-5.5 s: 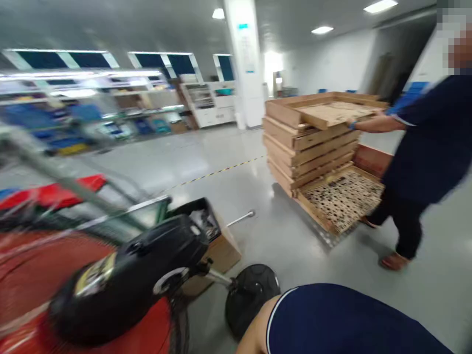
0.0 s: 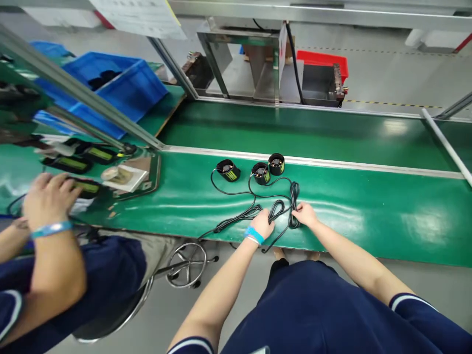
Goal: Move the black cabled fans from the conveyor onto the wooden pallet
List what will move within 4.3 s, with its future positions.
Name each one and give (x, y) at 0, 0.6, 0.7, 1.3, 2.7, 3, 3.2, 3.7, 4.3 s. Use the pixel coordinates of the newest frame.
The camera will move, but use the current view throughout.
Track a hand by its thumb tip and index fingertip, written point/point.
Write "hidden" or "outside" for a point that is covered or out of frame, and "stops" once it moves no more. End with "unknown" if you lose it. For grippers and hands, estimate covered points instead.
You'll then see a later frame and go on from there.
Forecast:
pair of black cabled fans: (268, 169) (268, 169) (268, 169) (268, 171) hidden hidden hidden outside outside
bundle of coiled black cables: (288, 207) (301, 205) (303, 207) (341, 199) (372, 214) (463, 294) outside hidden hidden
left hand: (271, 222)/(269, 218) (299, 217)/(301, 211) (293, 218)/(297, 211) (265, 181)/(259, 167) unknown
right hand: (292, 213)/(297, 211) (301, 225)/(297, 217) (304, 227)/(299, 218) (345, 213)/(342, 208) (368, 226)/(367, 224) (443, 316)/(451, 314) outside unknown

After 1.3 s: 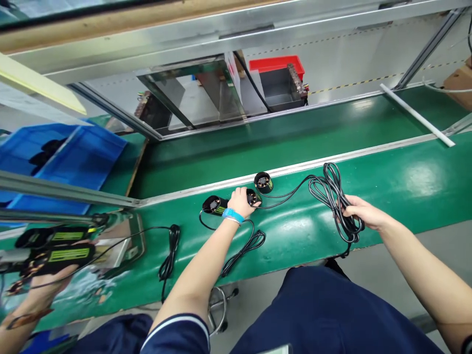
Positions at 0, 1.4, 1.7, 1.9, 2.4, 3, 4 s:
bundle of coiled black cables: (337, 202) (374, 206) outside outside hidden hidden hidden
right hand: (346, 214)/(341, 210) (371, 219)/(370, 216) (469, 289)/outside outside unknown

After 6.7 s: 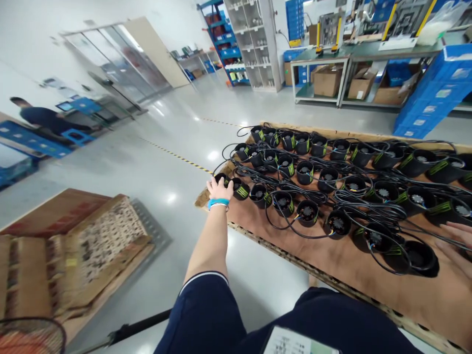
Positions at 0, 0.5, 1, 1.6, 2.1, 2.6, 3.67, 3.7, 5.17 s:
black fan with green label: (260, 195) (260, 195) (260, 195) (260, 195) (260, 195) (260, 195) (257, 198) (257, 196) (248, 195)
left hand: (233, 182)/(223, 178) (236, 182)/(225, 175) (283, 202)/(278, 188) (349, 254)/(342, 223) (423, 314)/(430, 265) (438, 343)/(449, 317) (236, 193)/(218, 180) (237, 193)/(221, 180) (233, 189)/(223, 182)

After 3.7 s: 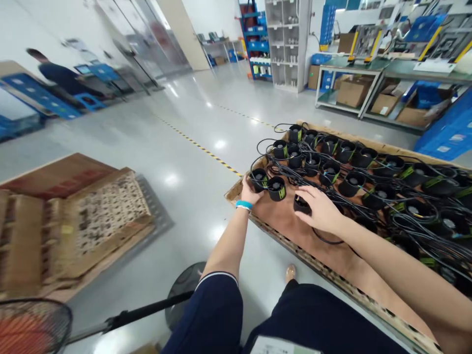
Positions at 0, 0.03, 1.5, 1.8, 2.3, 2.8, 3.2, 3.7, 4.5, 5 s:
pair of black cabled fans: outside outside outside outside outside outside outside outside (461, 294) (420, 277)
black fan with green label: (302, 204) (301, 201) (289, 198) (290, 197) (290, 197) (290, 197) (290, 197) (290, 197) (290, 197) hidden
black fan with green label: hidden hidden hidden (323, 216) (316, 213) (318, 212) (318, 207) (322, 217) hidden hidden
black fan with green label: (358, 231) (358, 231) (358, 231) (358, 231) (358, 231) (358, 231) (355, 232) (343, 228) hidden hidden
black fan with green label: (395, 251) (395, 251) (395, 251) (395, 251) (395, 251) (388, 251) (381, 248) (373, 246) hidden hidden
left hand: (265, 192)/(248, 174) (266, 191)/(250, 174) (264, 187)/(254, 178) (260, 192)/(247, 178) (294, 221)/(279, 199) (330, 240)/(345, 218) (352, 244)/(366, 226) (319, 232)/(339, 214) (418, 293)/(462, 270) (387, 266)/(401, 252)
right hand: (297, 213)/(295, 194) (294, 211)/(293, 191) (290, 208)/(292, 190) (308, 217)/(314, 188) (307, 221)/(320, 203) (389, 276)/(388, 232) (375, 262)/(377, 231) (368, 263)/(370, 225) (465, 321)/outside (424, 302)/(469, 274)

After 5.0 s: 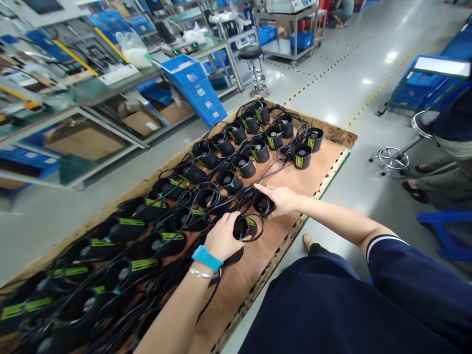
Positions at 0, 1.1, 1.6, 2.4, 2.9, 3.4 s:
black fan with green label: (302, 156) (309, 141) hidden hidden hidden hidden
black fan with green label: (313, 140) (318, 130) (324, 130) hidden hidden hidden
left hand: (247, 234)/(241, 214) (316, 148)/(303, 141) unknown
right hand: (270, 218)/(254, 185) (316, 141)/(316, 120) (357, 181)/(366, 163) outside unknown

